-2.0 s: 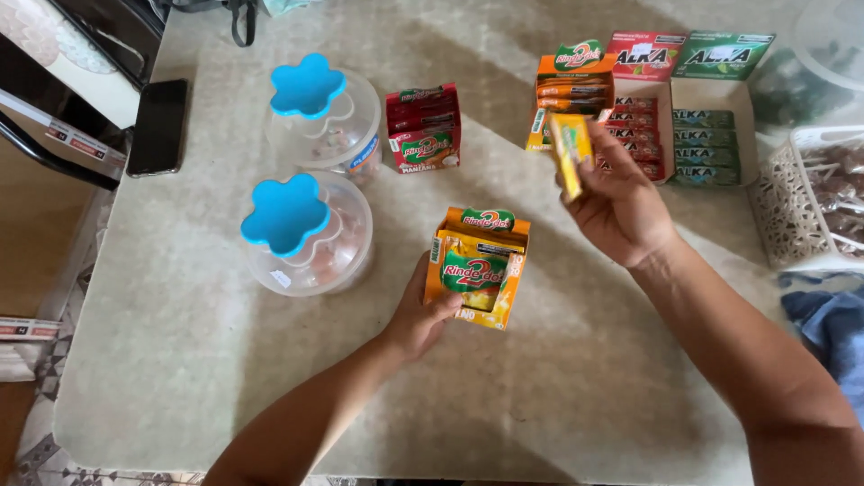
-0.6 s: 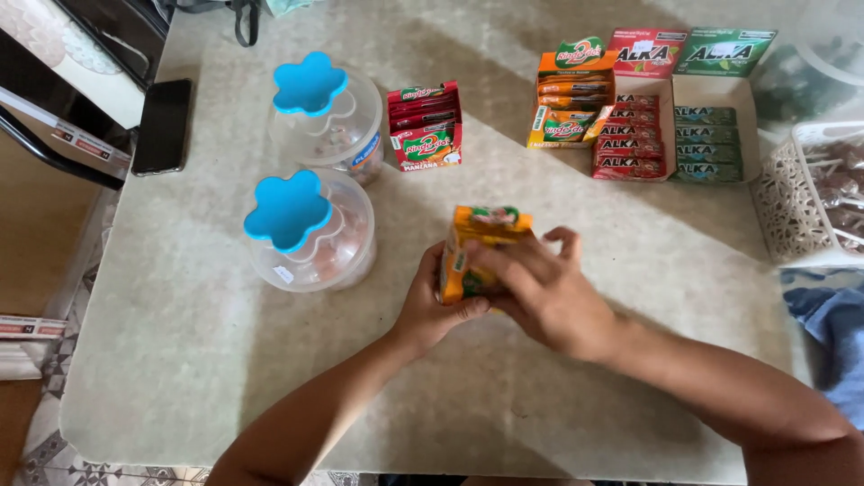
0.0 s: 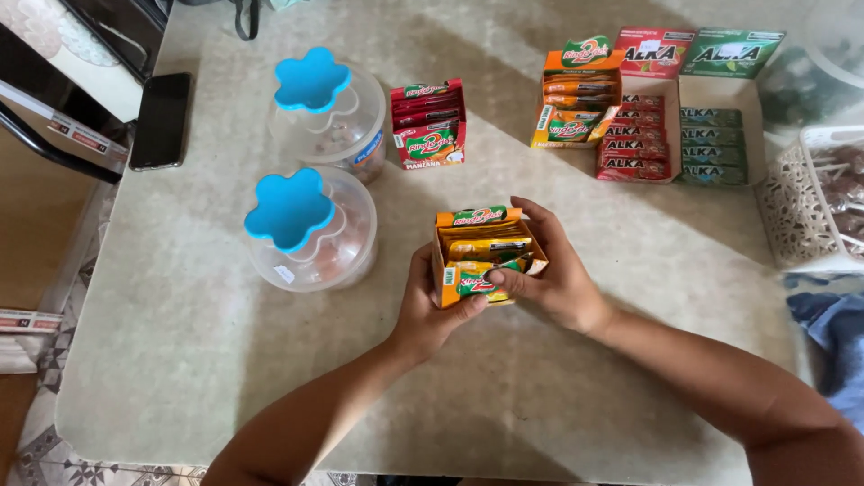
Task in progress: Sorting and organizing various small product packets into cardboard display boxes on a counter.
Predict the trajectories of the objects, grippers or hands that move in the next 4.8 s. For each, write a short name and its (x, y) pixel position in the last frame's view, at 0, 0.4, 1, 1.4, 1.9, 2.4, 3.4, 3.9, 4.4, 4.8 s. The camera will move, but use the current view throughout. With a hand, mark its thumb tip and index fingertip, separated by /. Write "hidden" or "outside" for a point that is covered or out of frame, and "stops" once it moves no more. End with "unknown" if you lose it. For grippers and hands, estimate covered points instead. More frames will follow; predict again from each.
yellow Rinde 2 display box: (483, 257) (476, 261) (477, 251) (483, 252) (480, 257) (501, 203) (486, 104) (501, 94) stops
red Manzana display box: (428, 126) (428, 126) (428, 126) (428, 126) (428, 126) (428, 126) (428, 126) (416, 130) (473, 228) (482, 258)
left hand: (482, 299)/(451, 247) (483, 297)/(441, 236) (481, 295)/(423, 217) (480, 282)/(439, 225) (478, 282)/(445, 234) (488, 302)/(437, 221) (475, 292)/(453, 233) (469, 285)/(444, 232) (469, 279)/(413, 217) (485, 318)/(453, 222)
right hand: (491, 283)/(515, 200) (493, 295)/(496, 208) (506, 290)/(505, 203) (497, 284)/(500, 213) (499, 296)/(503, 212) (529, 227)/(513, 162) (505, 124)/(506, 56) (443, 166)/(420, 84) (487, 260)/(484, 179) (509, 277)/(508, 202)

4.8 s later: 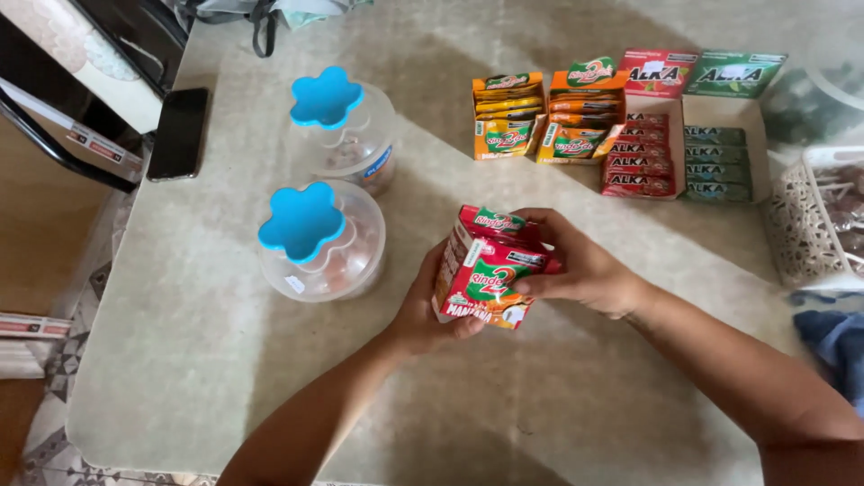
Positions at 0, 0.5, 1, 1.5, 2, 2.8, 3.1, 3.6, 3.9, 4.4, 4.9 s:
red Manzana display box: (489, 270) (491, 278) (485, 261) (491, 272) (482, 259) (480, 258) (471, 255) (488, 284) (491, 275) (488, 266) (497, 285)
red Manzana drink packet: hidden (505, 275) (526, 202) (526, 202) (526, 202) (526, 202) hidden hidden hidden hidden hidden
red Manzana drink packet: hidden hidden hidden (507, 254) (587, 233) (587, 233) (587, 233) (587, 233) (587, 233) hidden hidden
red Manzana drink packet: hidden hidden hidden hidden hidden (553, 176) (530, 215) (532, 208) stops
red Manzana drink packet: hidden hidden hidden hidden hidden hidden hidden hidden (545, 207) (608, 224) (608, 224)
left hand: (491, 329)/(460, 235) (490, 329)/(466, 247) (478, 307)/(449, 236) (487, 321)/(459, 245) (480, 306)/(444, 237) (475, 306)/(441, 240) (468, 302)/(433, 236) (493, 338)/(462, 255) (486, 326)/(456, 250) (485, 319)/(451, 245) (495, 342)/(469, 259)
right hand: (514, 290)/(514, 216) (515, 266)/(523, 248) (546, 200)/(549, 166) (531, 228)/(531, 210) (574, 210)/(572, 185) (574, 179)/(574, 161) (549, 196)/(548, 167) (498, 291)/(501, 230) (567, 211)/(569, 194) (580, 216)/(583, 191) (519, 258)/(521, 243)

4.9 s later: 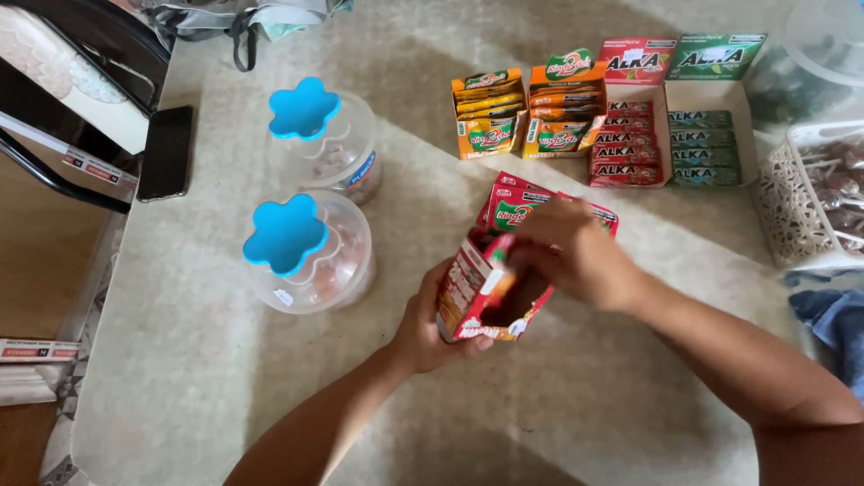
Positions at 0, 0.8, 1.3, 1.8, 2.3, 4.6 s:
red Manzana display box: (489, 286) (481, 278) (480, 274) (477, 263) (488, 286) (473, 262)
red Manzana drink packet: (499, 263) (515, 206) (515, 206) (515, 206) (515, 206) hidden
red Manzana drink packet: hidden hidden (528, 198) (616, 257) stops
red Manzana drink packet: hidden hidden hidden hidden (498, 254) (500, 218)
left hand: (490, 344)/(459, 261) (483, 332)/(447, 254) (475, 324)/(439, 252) (473, 313)/(437, 245) (490, 344)/(456, 259) (472, 319)/(436, 251)
right hand: (508, 258)/(509, 243) (501, 260)/(508, 218) (562, 201)/(559, 197) (586, 211)/(592, 182) (506, 261)/(508, 243) (836, 394)/(836, 322)

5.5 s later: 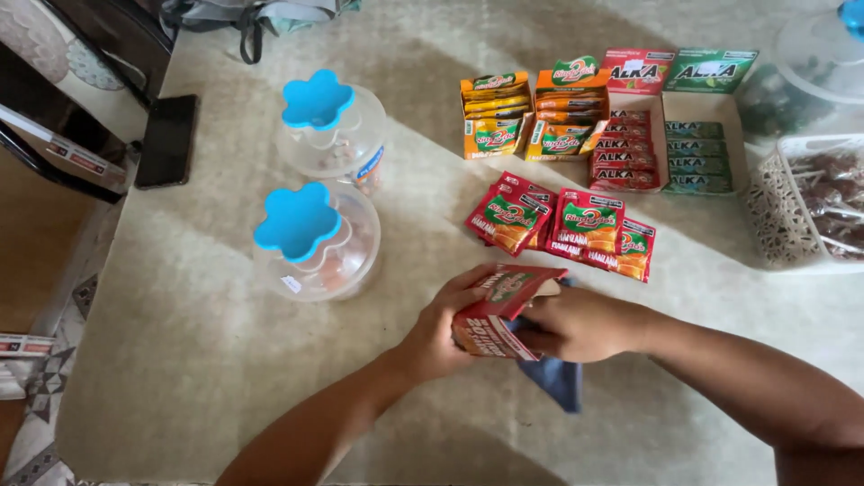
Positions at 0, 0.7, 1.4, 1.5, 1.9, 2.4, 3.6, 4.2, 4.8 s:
red Manzana display box: (502, 313) (483, 261) (491, 270) (493, 271) (493, 269) (494, 268) (488, 268) (493, 272) (497, 277)
blue cloth: (553, 371) (833, 317) (831, 303) stops
red Manzana drink packet: (576, 224) (576, 224) (576, 224) (576, 224) (576, 224) (576, 224) (578, 229) (603, 182) (594, 164)
red Manzana drink packet: (589, 223) (589, 223) (592, 226) (592, 226) (605, 212) (629, 148) (488, 265) (495, 268) (499, 272)
left hand: (521, 344)/(495, 288) (483, 310)/(441, 250) (484, 319)/(452, 247) (487, 320)/(454, 247) (487, 318)/(454, 245) (489, 317)/(455, 247) (466, 311)/(460, 246) (468, 311)/(469, 253) (472, 317)/(468, 250)
right hand: (509, 339)/(507, 323) (764, 372)/(723, 328) (597, 244)/(602, 188) (596, 247)/(600, 193) (627, 207)/(620, 195) (641, 173)/(656, 128) (574, 254)/(581, 194) (625, 171)/(625, 165) (598, 183)/(601, 147)

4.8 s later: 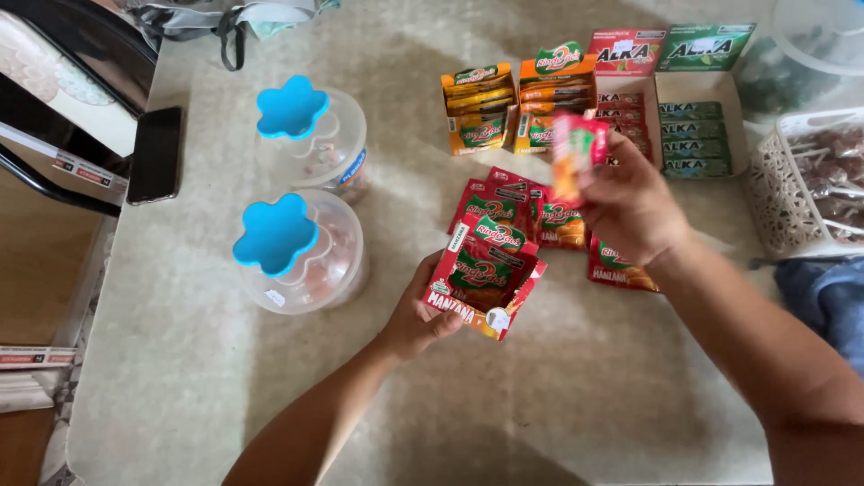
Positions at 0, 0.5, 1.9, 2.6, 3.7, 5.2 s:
red Manzana display box: (483, 277) (489, 285) (475, 269) (484, 269) (460, 258) (481, 269)
red Manzana drink packet: (560, 220) (560, 220) (562, 217) (582, 149) hidden hidden
red Manzana drink packet: (576, 157) (511, 233) hidden hidden hidden hidden
red Manzana drink packet: hidden hidden hidden (539, 233) (546, 223) (485, 256)
left hand: (458, 319)/(454, 249) (460, 321)/(455, 251) (447, 314)/(446, 247) (457, 314)/(455, 256) (438, 298)/(439, 247) (455, 309)/(448, 248)
right hand: (581, 176)/(585, 138) (529, 245)/(519, 181) (569, 245)/(565, 168) (586, 172)/(583, 130) (550, 227)/(547, 190) (519, 236)/(501, 222)

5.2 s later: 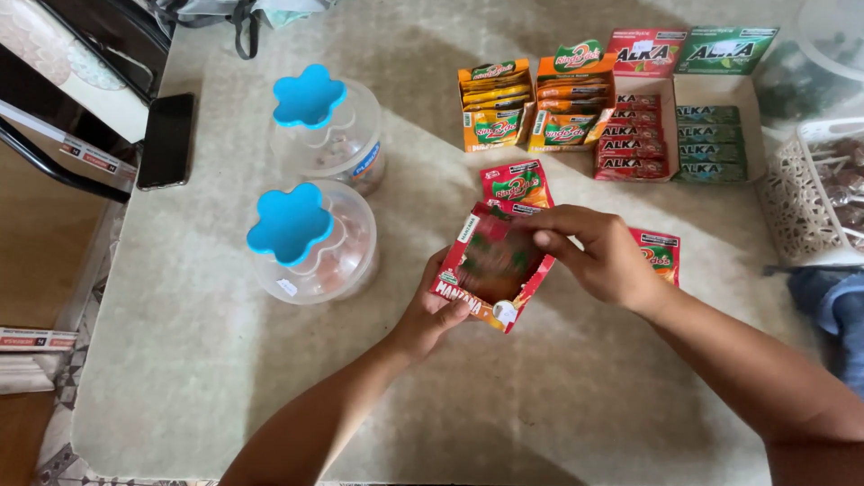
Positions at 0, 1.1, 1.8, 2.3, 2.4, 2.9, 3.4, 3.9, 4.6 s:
red Manzana display box: (494, 267) (473, 255) (487, 265) (461, 255) (466, 257) (472, 257) (491, 265) (469, 256) (483, 271)
red Manzana drink packet: (516, 185) (516, 185) (516, 185) (516, 185) (516, 185) (516, 185) (516, 185) (516, 185) (537, 232)
red Manzana drink packet: hidden (578, 155) (495, 243) hidden hidden hidden hidden hidden hidden
red Manzana drink packet: hidden hidden hidden (518, 267) (522, 265) (598, 140) (534, 181) (471, 258) hidden
left hand: (468, 306)/(461, 245) (455, 301)/(445, 245) (464, 305)/(460, 245) (448, 300)/(434, 242) (449, 304)/(435, 244) (451, 300)/(447, 248) (467, 305)/(461, 250) (448, 296)/(444, 245) (457, 304)/(454, 250)
right hand: (536, 235)/(518, 221) (602, 154)/(591, 131) (527, 227)/(515, 206) (501, 295)/(515, 237) (496, 286)/(506, 239) (623, 146)/(627, 115) (560, 199)/(569, 151) (562, 190)/(557, 160) (545, 252)/(537, 209)

